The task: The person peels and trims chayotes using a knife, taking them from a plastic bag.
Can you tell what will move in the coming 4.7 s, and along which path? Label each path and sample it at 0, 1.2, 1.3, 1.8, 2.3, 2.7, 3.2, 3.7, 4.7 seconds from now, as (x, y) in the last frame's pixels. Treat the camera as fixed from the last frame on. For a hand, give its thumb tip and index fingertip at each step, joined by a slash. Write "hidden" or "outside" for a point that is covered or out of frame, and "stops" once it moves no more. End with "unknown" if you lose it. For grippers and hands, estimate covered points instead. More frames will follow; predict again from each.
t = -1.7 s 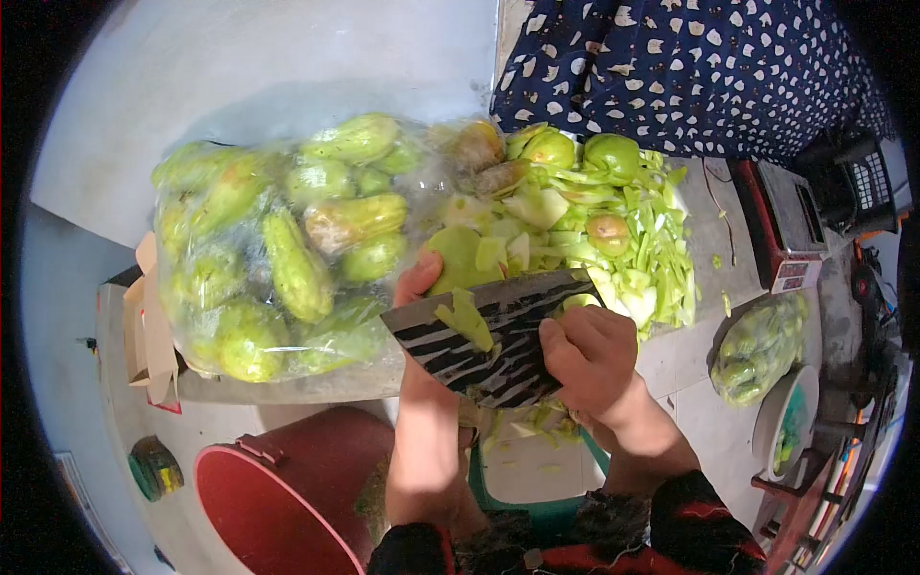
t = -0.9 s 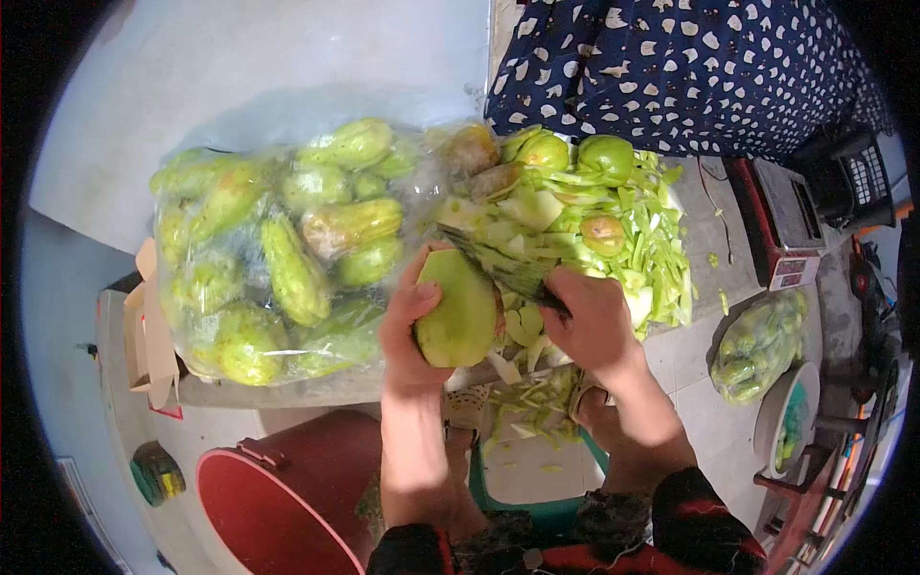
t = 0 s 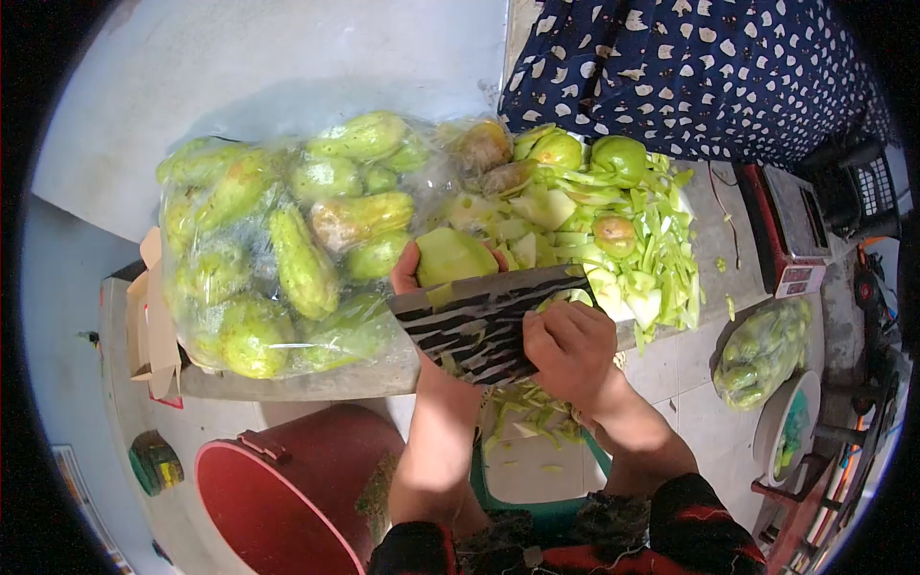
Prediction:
peeled pale green chayote: (454, 264) (448, 301) (437, 281) (431, 265) (409, 278) (441, 294) (445, 301) (415, 262) (421, 282)
cleaver knife with black striped blade: (492, 322) (533, 260) (540, 248) (489, 323) (507, 302) (525, 278) (524, 266) (499, 308) (514, 308)
left hand: (398, 258)/(452, 243) (401, 269)/(476, 250) (395, 257)/(472, 234) (373, 261)/(436, 242) (365, 256)/(415, 228) (386, 265)/(448, 240) (383, 270)/(456, 242) (367, 250)/(416, 230) (372, 251)/(422, 228)
right hand: (527, 337)/(526, 325) (549, 298)/(559, 285) (557, 289)/(567, 276) (531, 341)/(530, 329) (539, 337)/(550, 320) (553, 324)/(560, 298) (552, 310)/(566, 293) (536, 332)/(543, 320) (543, 351)/(556, 323)

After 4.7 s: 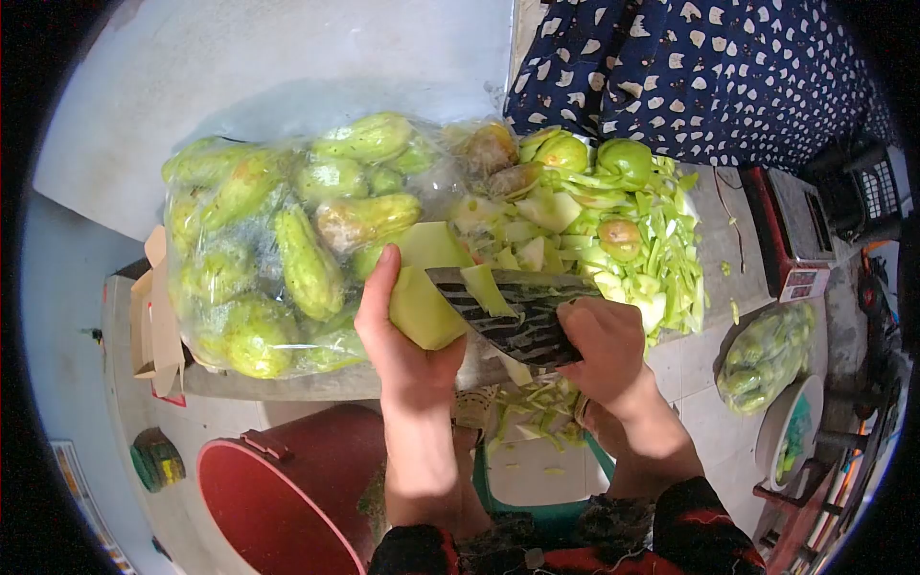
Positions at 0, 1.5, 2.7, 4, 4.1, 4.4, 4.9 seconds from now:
peeled pale green chayote: (428, 285) (441, 252) (462, 281) (440, 284) (461, 293) (460, 286) (432, 261)
cleaver knife with black striped blade: (520, 310) (504, 307) (567, 239) (526, 296) (530, 278) (546, 250) (516, 307)
left hand: (380, 253)/(429, 231) (394, 248)/(449, 234) (412, 260)/(469, 229) (394, 260)/(447, 229) (414, 271)/(471, 238) (409, 261)/(481, 234) (389, 244)/(438, 232)
right hand: (549, 354)/(563, 326) (536, 330)/(547, 324) (582, 276)/(594, 269) (551, 345)/(566, 317) (559, 330)/(571, 304) (563, 290)/(581, 286) (548, 337)/(558, 319)

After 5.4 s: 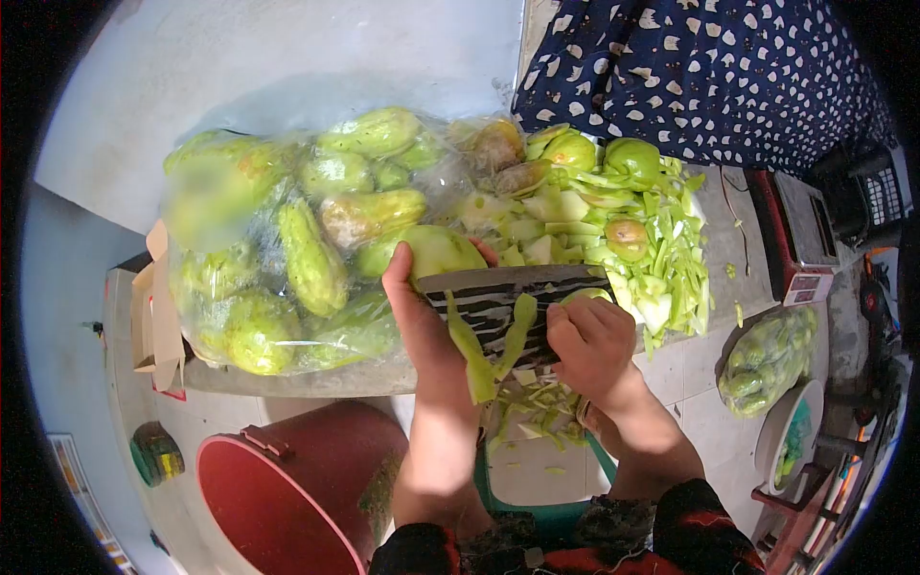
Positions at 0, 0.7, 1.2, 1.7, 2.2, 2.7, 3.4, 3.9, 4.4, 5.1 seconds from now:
peeled pale green chayote: (438, 257) (445, 270) (449, 271) (471, 286) (435, 264) (442, 257) (437, 275) (465, 291) (469, 299) (455, 260)
cleaver knife with black striped blade: (512, 310) (526, 296) (526, 293) (534, 297) (532, 302) (514, 312) (531, 315) (538, 283) (551, 250) (516, 316)
left hand: (394, 254)/(461, 239) (416, 247)/(459, 229) (422, 249)/(462, 230) (437, 261)/(485, 230) (384, 245)/(441, 224) (395, 256)/(456, 239) (388, 254)/(461, 220) (403, 267)/(468, 225) (405, 266)/(508, 243) (411, 245)/(470, 232)
right hand: (549, 327)/(554, 323) (554, 342)/(568, 314) (551, 339)/(563, 310) (568, 338)/(580, 314) (561, 322)/(569, 306) (554, 327)/(559, 320) (560, 343)/(568, 318) (569, 339)/(579, 310) (574, 302)/(588, 289) (554, 328)/(561, 324)

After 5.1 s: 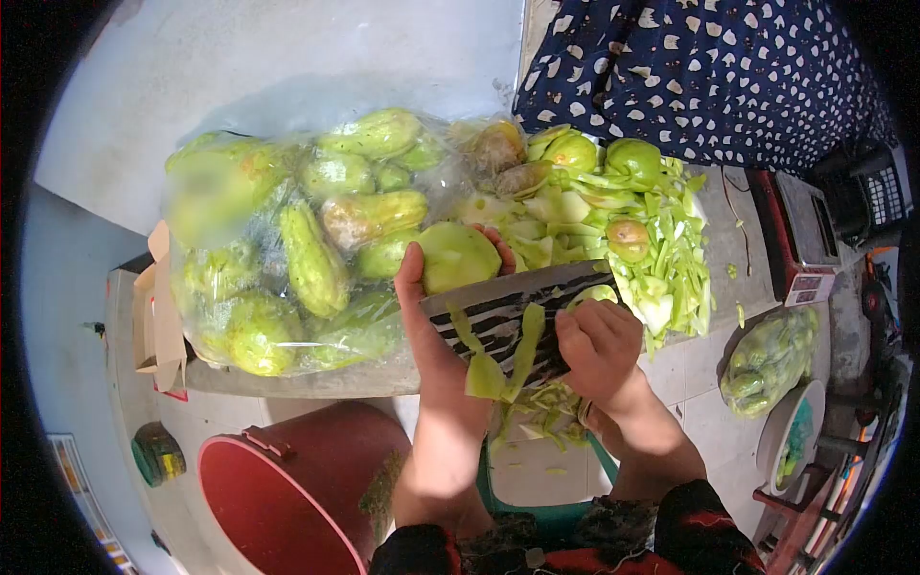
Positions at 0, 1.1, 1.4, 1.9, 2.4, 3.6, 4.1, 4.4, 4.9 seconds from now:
peeled pale green chayote: (456, 262) (450, 277) (469, 284) (452, 264) (462, 263) (473, 282) (476, 277) (479, 289) (475, 265)
cleaver knife with black striped blade: (517, 318) (536, 293) (547, 284) (584, 246) (513, 322) (550, 277) (547, 311) (563, 257) (525, 321)
left hand: (412, 247)/(471, 233) (410, 250)/(459, 220) (431, 256)/(488, 225) (402, 242)/(458, 214) (420, 244)/(461, 232) (425, 254)/(475, 230) (437, 259)/(493, 229) (437, 265)/(497, 228) (432, 249)/(486, 240)
right hand: (555, 330)/(562, 325) (563, 336)/(578, 312) (580, 321)/(594, 303) (602, 276)/(616, 282) (550, 333)/(554, 327) (579, 327)/(585, 298) (588, 338)/(594, 310) (589, 309)/(602, 293) (568, 328)/(572, 330)

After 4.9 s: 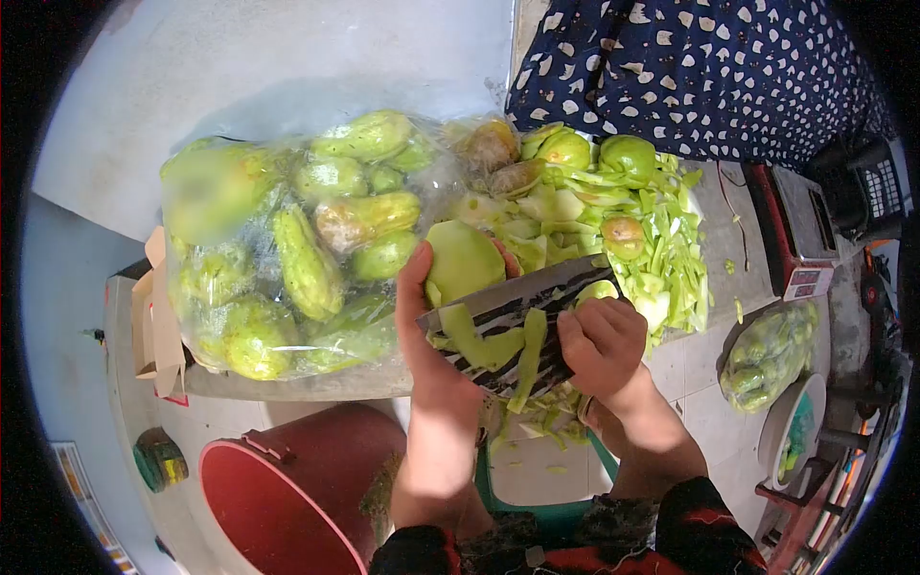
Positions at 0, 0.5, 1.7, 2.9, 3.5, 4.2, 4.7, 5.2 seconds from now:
cleaver knife with black striped blade: (517, 321) (531, 301) (543, 313) (521, 322) (530, 314) (542, 264) (517, 318) (528, 316)
left hand: (421, 250)/(475, 240) (415, 246)/(454, 229) (434, 263)/(475, 233) (416, 256)/(474, 241) (412, 260)/(458, 234) (399, 248)/(457, 227) (412, 256)/(470, 244) (422, 255)/(475, 235)
right hand: (561, 327)/(565, 329) (567, 316)/(569, 306) (574, 340)/(587, 315) (565, 328)/(569, 330) (566, 348)/(574, 317) (578, 310)/(590, 295) (559, 324)/(563, 329) (573, 340)/(580, 319)

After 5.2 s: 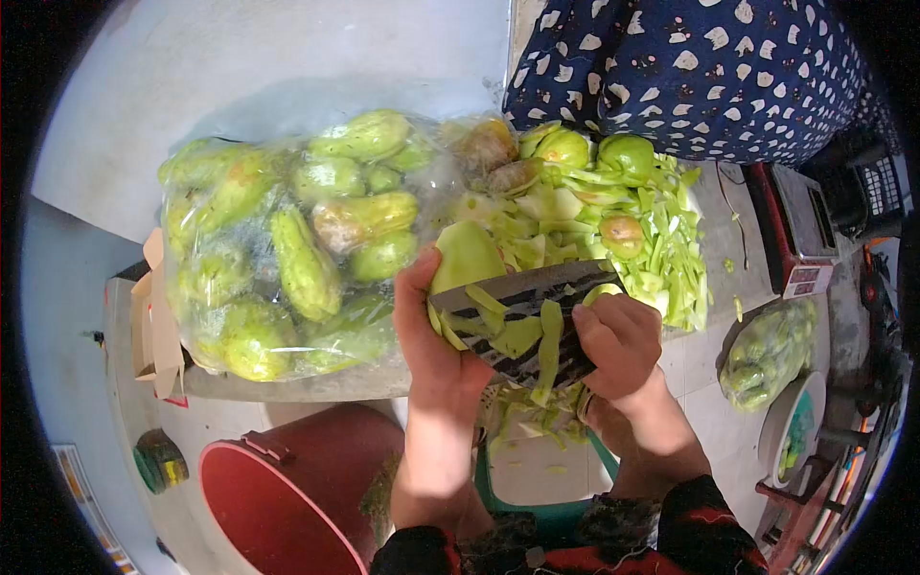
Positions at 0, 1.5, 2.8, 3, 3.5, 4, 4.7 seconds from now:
peeled pale green chayote: (466, 266) (451, 250) (457, 285) (453, 289) (452, 296) (468, 300) (481, 305)
cleaver knife with black striped blade: (526, 316) (607, 209) (505, 308) (497, 331) (499, 324) (513, 313) (519, 302)
left hand: (419, 256)/(472, 235) (413, 251)/(412, 207) (409, 253)/(435, 240) (412, 256)/(439, 245) (406, 262)/(435, 251) (416, 263)/(443, 253) (426, 267)/(451, 260)
right hand: (572, 340)/(578, 319) (619, 249)/(630, 255) (526, 354)/(535, 343) (513, 357)/(528, 355) (509, 353)/(528, 356) (524, 357)/(544, 354) (518, 347)/(543, 346)

